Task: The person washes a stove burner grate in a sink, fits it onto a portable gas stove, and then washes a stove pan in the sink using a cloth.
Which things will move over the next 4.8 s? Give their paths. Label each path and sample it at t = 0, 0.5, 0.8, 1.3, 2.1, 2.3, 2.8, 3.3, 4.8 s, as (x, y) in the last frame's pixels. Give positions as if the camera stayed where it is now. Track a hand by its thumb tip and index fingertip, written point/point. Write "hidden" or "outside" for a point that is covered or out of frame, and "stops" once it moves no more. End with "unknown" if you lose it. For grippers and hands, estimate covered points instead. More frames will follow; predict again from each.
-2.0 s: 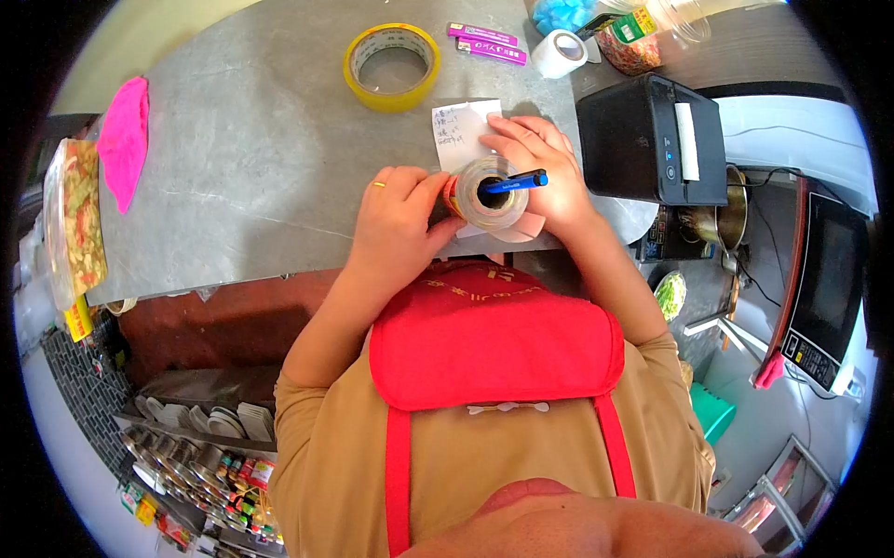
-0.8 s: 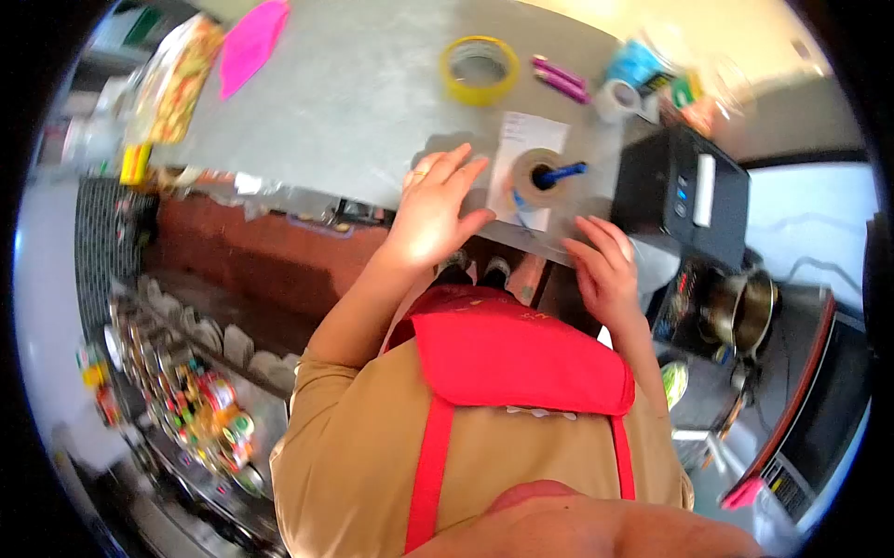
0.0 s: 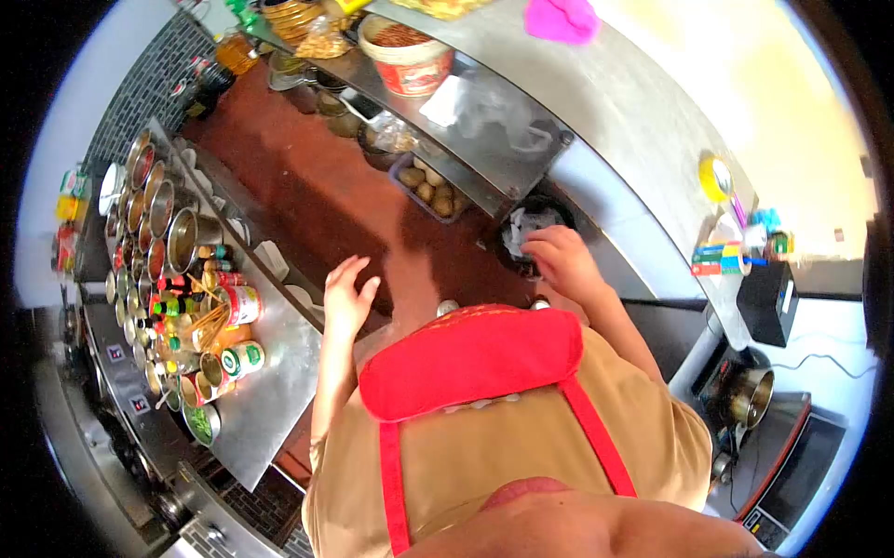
left hand: (374, 281)/(365, 261) (296, 286)/(285, 273) (255, 230)/(247, 222) (240, 146)/(236, 138) (203, 101)/(205, 98) (198, 93)/(200, 90) (170, 88)/(171, 90) (165, 61)/(167, 61) outside
right hand: (541, 260)/(529, 247) (375, 67)/(373, 65) (399, 50)/(401, 50) (392, 47)/(397, 49) (280, 41)/(285, 37) (234, 41)/(233, 45) (148, 17)/(143, 33) (153, 8)/(146, 23) outside

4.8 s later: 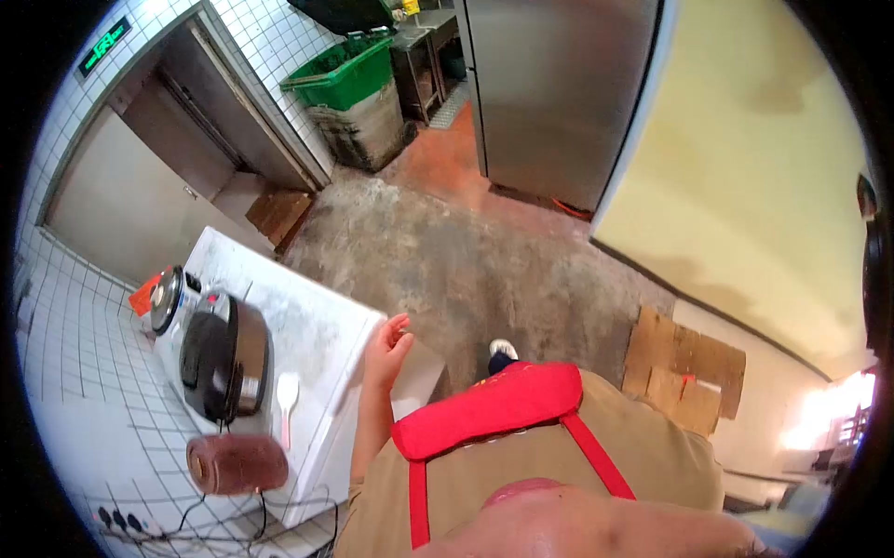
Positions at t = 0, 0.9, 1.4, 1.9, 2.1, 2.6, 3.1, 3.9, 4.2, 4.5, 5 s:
left hand: (409, 340)/(405, 321) (366, 101)/(367, 100) (380, 55)/(381, 54) (407, 29)/(409, 29) (418, 27)/(420, 27) (437, 17)/(437, 18) (435, 15)/(434, 16) (431, 34)/(426, 36) stops
right hand: (625, 404)/(626, 410) (464, 133)/(466, 135) (426, 82)/(428, 83) (482, 85)/(485, 86) (486, 87)/(489, 89) (491, 40)/(494, 42) (466, 16)/(466, 16) (434, 29)/(427, 30) stops

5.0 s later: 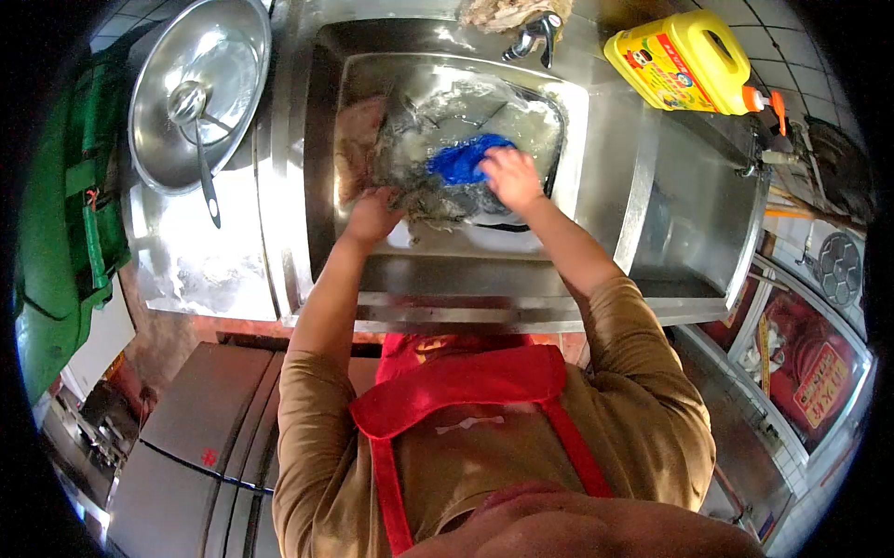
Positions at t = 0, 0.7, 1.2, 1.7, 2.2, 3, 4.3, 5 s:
black square burner grate: hidden hidden hidden hidden (458, 150) (464, 148) (417, 157) (430, 132)
blue cloth: (467, 159) (483, 152) (527, 155) (521, 141) (518, 149) (527, 153) (505, 149) (450, 185)
left hand: (400, 212)/(392, 190) (179, 215)/(206, 196) (179, 151)/(194, 136) (344, 184)/(342, 166) (419, 189)/(425, 169) (429, 169)/(406, 163) (395, 194)/(393, 164) (422, 163)/(424, 157)
right hand: (491, 180)/(483, 165) (489, 183)/(494, 160) (525, 192)/(528, 184) (502, 173)/(530, 150) (498, 202)/(509, 169) (508, 194)/(511, 176) (511, 150)/(512, 135) (467, 169)/(460, 162)

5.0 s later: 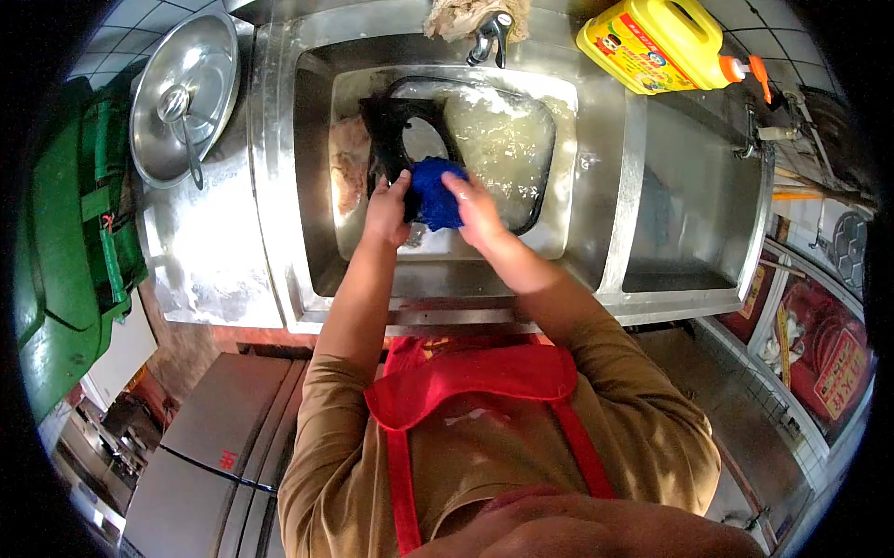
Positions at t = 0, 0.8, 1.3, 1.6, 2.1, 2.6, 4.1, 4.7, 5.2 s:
black square burner grate: (411, 142) (359, 143) (367, 144) (378, 139) (371, 153) (396, 229) (403, 290) (445, 235) (447, 242)
blue cloth: (436, 191) (481, 185) (425, 141) (405, 187) (481, 197) (491, 201) stops
left hand: (405, 172)/(408, 166) (361, 218)/(346, 186) (367, 210)/(359, 197) (382, 213)/(368, 201) (368, 252)/(348, 235) (346, 302)/(329, 277) (312, 346)/(284, 314) (287, 312)/(276, 286) (301, 316)/(279, 305)
right hand: (448, 174)/(442, 168) (492, 184)/(488, 169) (467, 185)/(464, 153) (461, 243)/(441, 226) (506, 221)/(499, 202) (527, 268)/(497, 213) (484, 342)/(500, 316) (528, 292)/(525, 262) (538, 292)/(539, 268)

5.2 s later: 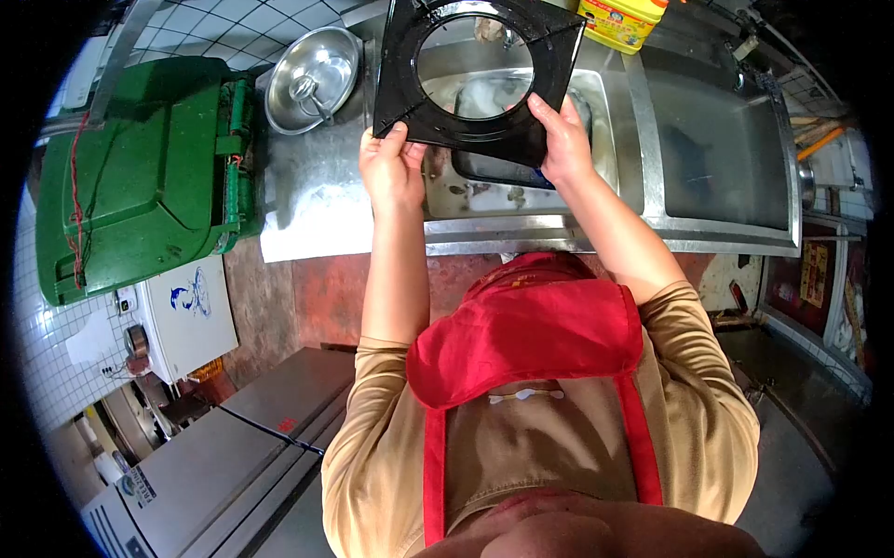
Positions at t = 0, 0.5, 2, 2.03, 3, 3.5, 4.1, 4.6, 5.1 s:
black square burner grate: (476, 70) (475, 72) (482, 132) (480, 134) (499, 149) (485, 138) (457, 120) (448, 92) (447, 84)
steel wool scrubber: hidden hidden (788, 85) (788, 85) (742, 101) (548, 103) (475, 99) (531, 78) (560, 93)
left hand: (402, 125)/(392, 118) (407, 129)/(395, 123) (435, 138)/(451, 142) (434, 142)/(451, 146) (476, 161)/(486, 159) (464, 145)/(472, 145) (436, 138)/(447, 136) (415, 123)/(433, 117) (412, 115)/(434, 110)
right hand: (532, 97)/(533, 93) (529, 99)/(530, 93) (586, 111)/(578, 120) (605, 113)/(596, 121) (745, 104)/(751, 107) (551, 124)/(554, 118) (502, 145)/(499, 135) (507, 127)/(498, 122) (522, 139)/(509, 134)

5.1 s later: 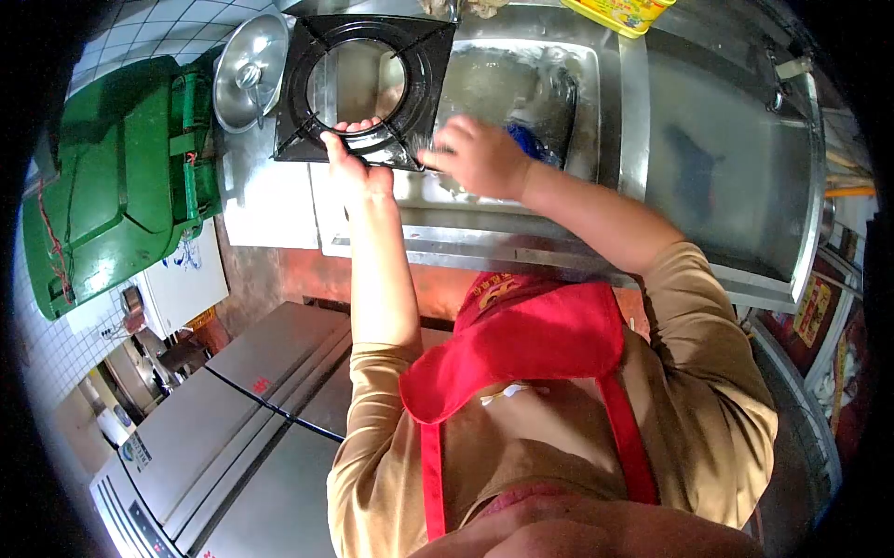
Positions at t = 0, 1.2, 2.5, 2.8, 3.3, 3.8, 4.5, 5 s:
black square burner grate: (362, 89) (370, 105) (364, 120) (369, 123) (376, 122) (380, 122) (396, 130) (400, 135)
steel wool scrubber: (429, 156) (434, 80) hidden hidden hidden (483, 76) (452, 9) outside
left hand: (320, 134)/(343, 126) (323, 153)/(347, 146) (307, 162)/(329, 166) (307, 161)/(332, 165) (311, 158)/(335, 163) (317, 155)/(339, 161) (328, 160)/(349, 164) (330, 162)/(353, 168)
right hand: (443, 162)/(426, 156) (459, 101)/(434, 87) (499, 82)/(461, 91) (501, 96)/(465, 104) (466, 71)/(438, 72) (486, 103)/(467, 111) (463, 47)/(418, 37) (481, 36)/(446, 23)

